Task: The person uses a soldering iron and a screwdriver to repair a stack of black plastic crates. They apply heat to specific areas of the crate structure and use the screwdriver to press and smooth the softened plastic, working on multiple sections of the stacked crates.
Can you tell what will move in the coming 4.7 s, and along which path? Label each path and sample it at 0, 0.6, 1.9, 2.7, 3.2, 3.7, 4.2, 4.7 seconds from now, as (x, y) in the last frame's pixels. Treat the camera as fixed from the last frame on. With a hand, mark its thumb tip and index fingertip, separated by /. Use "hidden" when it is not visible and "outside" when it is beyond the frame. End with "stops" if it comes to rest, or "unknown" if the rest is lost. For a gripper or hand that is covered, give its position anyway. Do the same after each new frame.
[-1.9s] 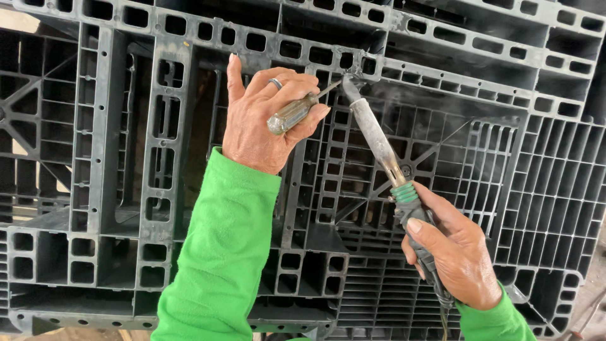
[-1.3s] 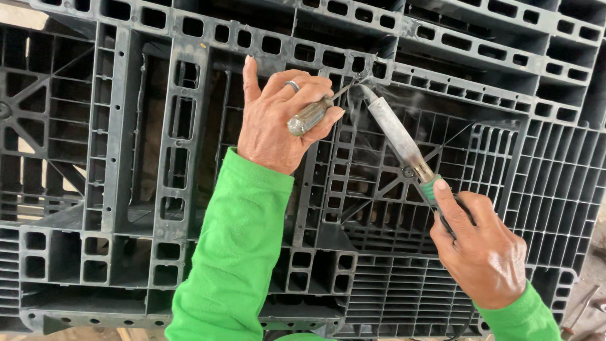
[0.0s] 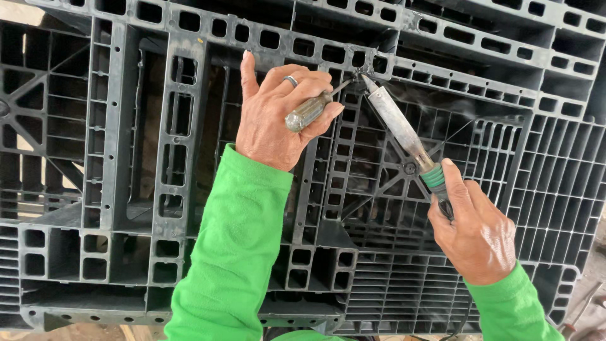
soldering iron with green and black handle: (426, 165) (425, 165) (410, 175) (415, 166) (413, 164) (411, 184) (383, 185) (391, 174)
screwdriver with clear yellowish handle: (316, 107) (316, 107) (296, 119) (295, 120) (295, 121) (294, 124) stops
left hand: (343, 112)/(329, 90) (343, 111)/(328, 91) (324, 119)/(310, 104) (321, 124)/(307, 106) (320, 126)/(306, 109) (318, 128)/(305, 111) stops
right hand: (436, 201)/(450, 159) (434, 200)/(447, 158) (420, 211)/(429, 169) (432, 207)/(437, 158) (431, 206)/(434, 155) (414, 223)/(417, 179) (388, 223)/(389, 185) (409, 218)/(394, 181)

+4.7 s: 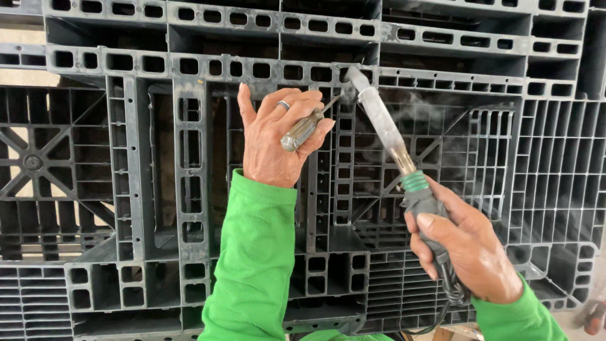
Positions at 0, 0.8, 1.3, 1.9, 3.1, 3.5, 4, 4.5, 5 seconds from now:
soldering iron with green and black handle: (410, 171) (434, 172) (430, 163) (404, 151) (443, 132) (414, 164) (436, 143) (465, 125) (459, 134)
screwdriver with clear yellowish handle: (310, 123) (326, 126) (324, 122) (327, 114) (327, 112) (325, 109) (328, 108) (329, 106) (324, 104)
left hand: (334, 125)/(320, 107) (349, 130)/(338, 111) (345, 123)/(334, 105) (344, 112)/(336, 89) (347, 105)/(337, 85) (344, 103)/(332, 84) (346, 103)/(334, 82) (347, 98)/(335, 76) (344, 98)/(331, 73)
right hand: (427, 218)/(413, 178) (457, 211)/(427, 176) (451, 205)/(425, 166) (418, 187)/(405, 156) (456, 191)/(464, 132) (431, 209)/(421, 169) (441, 196)/(455, 140) (499, 189)/(475, 131) (481, 195)/(486, 135)

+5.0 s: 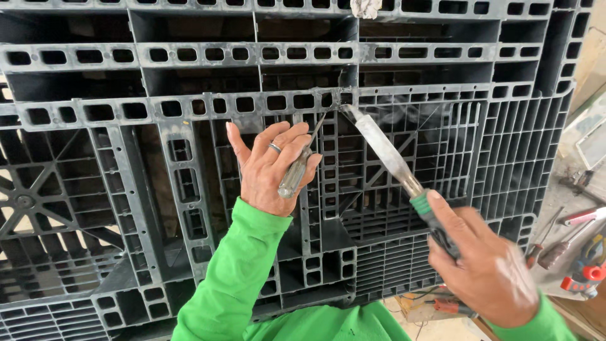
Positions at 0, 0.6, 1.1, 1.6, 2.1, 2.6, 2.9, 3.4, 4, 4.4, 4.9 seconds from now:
soldering iron with green and black handle: (415, 190) (384, 205) (390, 197) (382, 191) (386, 177) (417, 221) (400, 241) (383, 259) (394, 231) (381, 187) (378, 177)
screwdriver with clear yellowish handle: (300, 161) (307, 160) (306, 159) (303, 159) (304, 157) (308, 166) (305, 230) (289, 233) (284, 216) (282, 214) (280, 212)
left hand: (318, 156)/(308, 136) (324, 156)/(314, 136) (322, 155)/(312, 137) (321, 154)/(310, 137) (322, 155)/(312, 137) (321, 163)/(317, 148) (313, 223)/(309, 215) (295, 242)/(300, 226) (283, 232)/(295, 214) (279, 231)/(291, 214) (277, 226)/(289, 209)
right hand: (432, 245)/(436, 194) (402, 249)/(393, 206) (405, 245)/(399, 199) (404, 234)/(391, 191) (408, 222)/(396, 179) (426, 266)/(423, 220) (412, 287)/(408, 241) (397, 315)/(378, 262) (404, 256)/(412, 234) (393, 206)/(397, 189) (390, 194)/(395, 176)

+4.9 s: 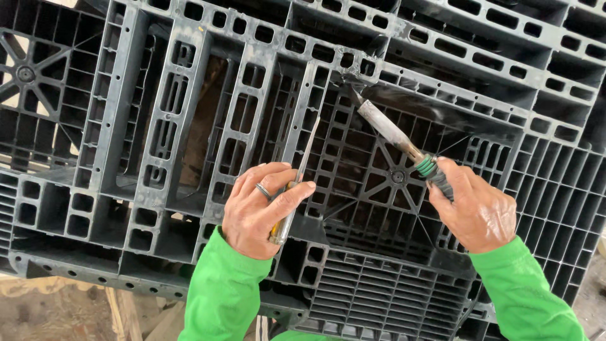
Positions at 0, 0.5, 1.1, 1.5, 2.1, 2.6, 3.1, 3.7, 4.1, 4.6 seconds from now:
soldering iron with green and black handle: (419, 159) (414, 176) (412, 189) (418, 184) (403, 175) (397, 183) (421, 197) (418, 198) (416, 194) (411, 185)
screwdriver with clear yellowish handle: (294, 186) (286, 199) (475, 244) (509, 207) (522, 231) (550, 203) (579, 228) stops
left hand: (289, 204)/(308, 182) (302, 216)/(305, 200) (527, 283)/(592, 275) (582, 238)/outside (582, 263)/outside (598, 230)/outside (416, 255)/(424, 238) (332, 172)/(307, 131) (293, 148)/(299, 122) (318, 57)/(311, 29)
right hand: (432, 182)/(443, 159) (426, 200)/(438, 173) (440, 211)/(444, 183) (438, 206)/(445, 177) (420, 200)/(429, 171) (411, 208)/(423, 180) (432, 223)/(450, 199) (431, 224)/(445, 202) (430, 223)/(445, 194) (423, 214)/(441, 180)

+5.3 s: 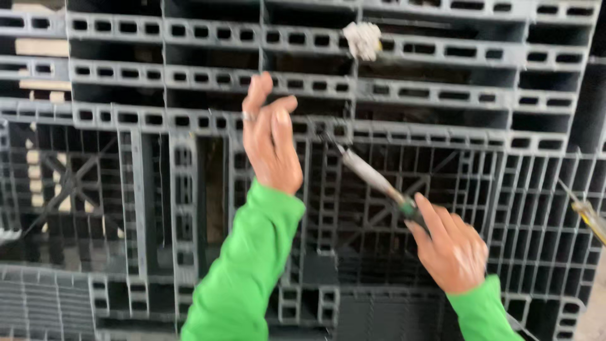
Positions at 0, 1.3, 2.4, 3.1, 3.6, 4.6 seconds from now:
soldering iron with green and black handle: (400, 200) (399, 183) (404, 167) (407, 164) (404, 173) (409, 162)
left hand: (280, 115)/(293, 103) (286, 89)/(294, 84) (295, 110)/(292, 83) (295, 113)/(292, 86) stops
right hand: (412, 224)/(422, 197) (412, 206)/(419, 180) (419, 189)/(428, 156) (419, 185)/(430, 153) (418, 193)/(424, 168) (423, 180)/(433, 153)

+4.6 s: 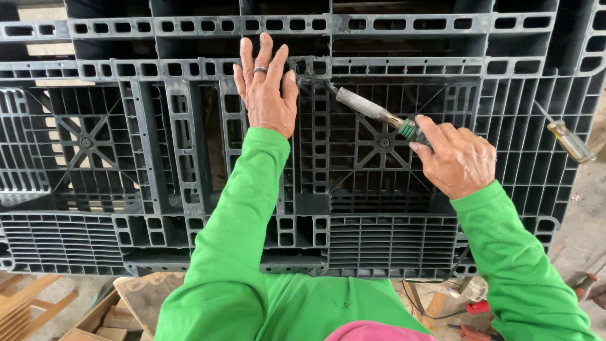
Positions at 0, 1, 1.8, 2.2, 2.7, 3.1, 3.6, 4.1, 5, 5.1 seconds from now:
soldering iron with green and black handle: (400, 124) (394, 125) (334, 155) (336, 148) (330, 144) (325, 147) (328, 144) (325, 145) (323, 139) (323, 139)
left hand: (289, 74)/(287, 48) (283, 68)/(284, 46) (289, 49)/(284, 50) (294, 46)/(290, 50) (300, 47)/(299, 44) (299, 50)/(299, 47) (298, 47)/(298, 43) (296, 45)/(295, 42) stops
right hand: (413, 143)/(424, 115) (404, 149)/(414, 123) (353, 172)/(324, 171) (350, 165)/(322, 163) (328, 163)/(307, 163) (317, 168)/(301, 167) (322, 166)/(307, 167) (320, 168)/(306, 167) (320, 159)/(303, 163) (319, 158)/(302, 162)

